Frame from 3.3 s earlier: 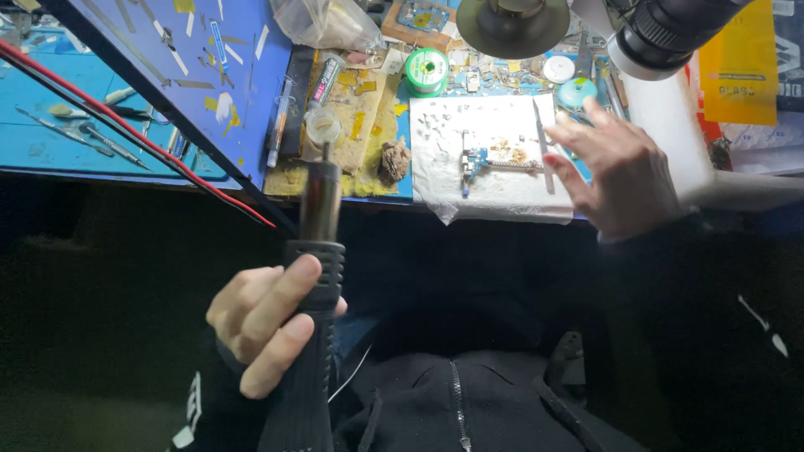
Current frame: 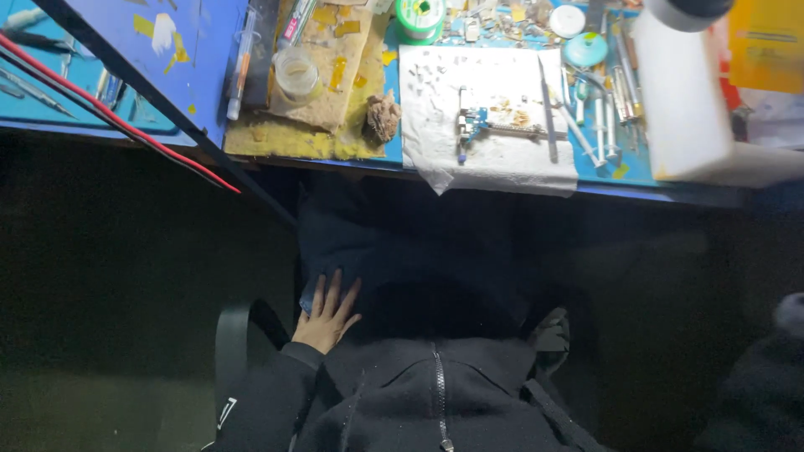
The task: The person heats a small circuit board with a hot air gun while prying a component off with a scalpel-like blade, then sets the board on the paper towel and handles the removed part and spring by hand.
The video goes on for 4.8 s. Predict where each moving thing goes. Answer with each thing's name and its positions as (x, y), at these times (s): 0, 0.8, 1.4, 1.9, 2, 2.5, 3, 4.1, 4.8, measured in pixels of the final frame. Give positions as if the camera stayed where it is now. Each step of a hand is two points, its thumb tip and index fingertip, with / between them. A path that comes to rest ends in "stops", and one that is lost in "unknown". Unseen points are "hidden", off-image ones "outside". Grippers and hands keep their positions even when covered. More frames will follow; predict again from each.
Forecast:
metal scalpel: (548, 108) (548, 108) (554, 79) (548, 70) stops
spring-loaded metal board clamp: (496, 128) (496, 128) (496, 128) (497, 129) (490, 131) (493, 140) stops
left hand: (359, 318)/(360, 285) (361, 324)/(361, 284) (362, 328)/(361, 288) (362, 326)/(359, 289) (361, 327)/(359, 288) (362, 330)/(360, 295) (363, 327)/(360, 292) (362, 336)/(358, 305) (364, 334)/(360, 305)
right hand: (724, 246)/(757, 226) (533, 140)/(549, 111) (581, 114)/(586, 110) (528, 126)/(527, 107) (522, 132)/(522, 111) (514, 145)/(526, 135) (529, 148)/(530, 136) (468, 121)/(472, 101) (468, 123)/(467, 79)

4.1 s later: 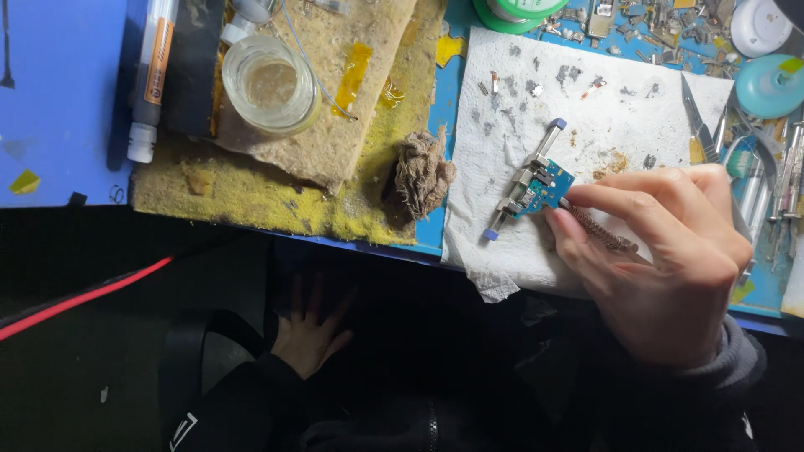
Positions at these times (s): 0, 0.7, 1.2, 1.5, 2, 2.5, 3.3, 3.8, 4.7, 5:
small blue circuit board: (548, 186) (560, 195) (563, 194) (555, 201) (612, 206) (571, 189) stops
spring-loaded metal board clamp: (575, 215) (575, 215) (575, 215) (575, 215) (575, 215) (575, 215) (572, 236) (562, 234) (582, 230) (580, 230)
left hand: (341, 340)/(340, 303) (345, 337)/(342, 303) (347, 337)/(346, 301) (348, 338)/(347, 299) (358, 369)/(363, 315) (627, 307)/(667, 165) (553, 247)/(552, 190) (537, 241)/(540, 209) (554, 238)/(575, 188) (549, 280)/(579, 234)
right hand: (557, 210)/(579, 194) (560, 224)/(588, 165) (540, 232)/(589, 175) (539, 230)/(578, 209) (660, 218)/(685, 220) (681, 288)/(751, 240) (641, 287)/(662, 260) (626, 278)/(637, 254) (675, 308)/(704, 300) (686, 301)/(717, 311)

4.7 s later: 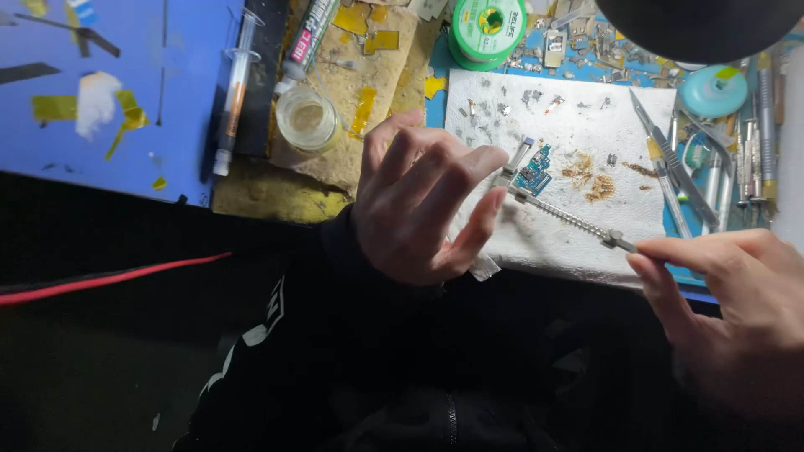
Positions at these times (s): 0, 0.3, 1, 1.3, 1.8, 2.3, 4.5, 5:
spring-loaded metal board clamp: (550, 210) (548, 211) (599, 241) (595, 239) (585, 235) (592, 238) hidden outside
left hand: (502, 199)/(502, 154) (506, 236)/(515, 191) (611, 258)/(595, 213) (601, 245)/(581, 230) (601, 234)/(597, 201) (594, 244)/(583, 239) (435, 345)/(440, 326) (432, 344)/(435, 327)

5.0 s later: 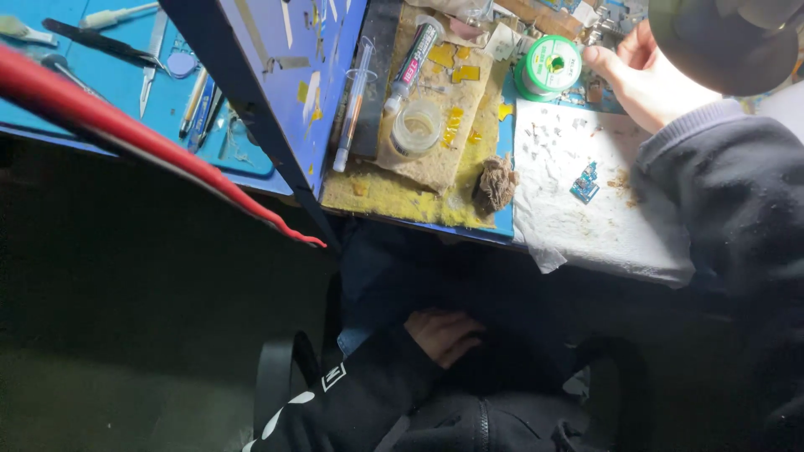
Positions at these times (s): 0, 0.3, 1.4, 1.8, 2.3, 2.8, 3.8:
small blue circuit board: (585, 183) (585, 183) (585, 183) (587, 170) (596, 182) (565, 219) (569, 217)
left hand: (477, 344)/(477, 328) (477, 340)/(478, 326) (507, 337)/(519, 324) (646, 207)/(633, 176) (623, 175)/(623, 159) (593, 220)/(585, 164) (606, 216)/(623, 191)
right hand: (591, 58)/(627, 76) (578, 39)/(610, 52) (671, 228)/(680, 209) (664, 196)/(678, 193) (666, 194)/(682, 196) (655, 215)/(662, 209) (743, 189)/(751, 190)

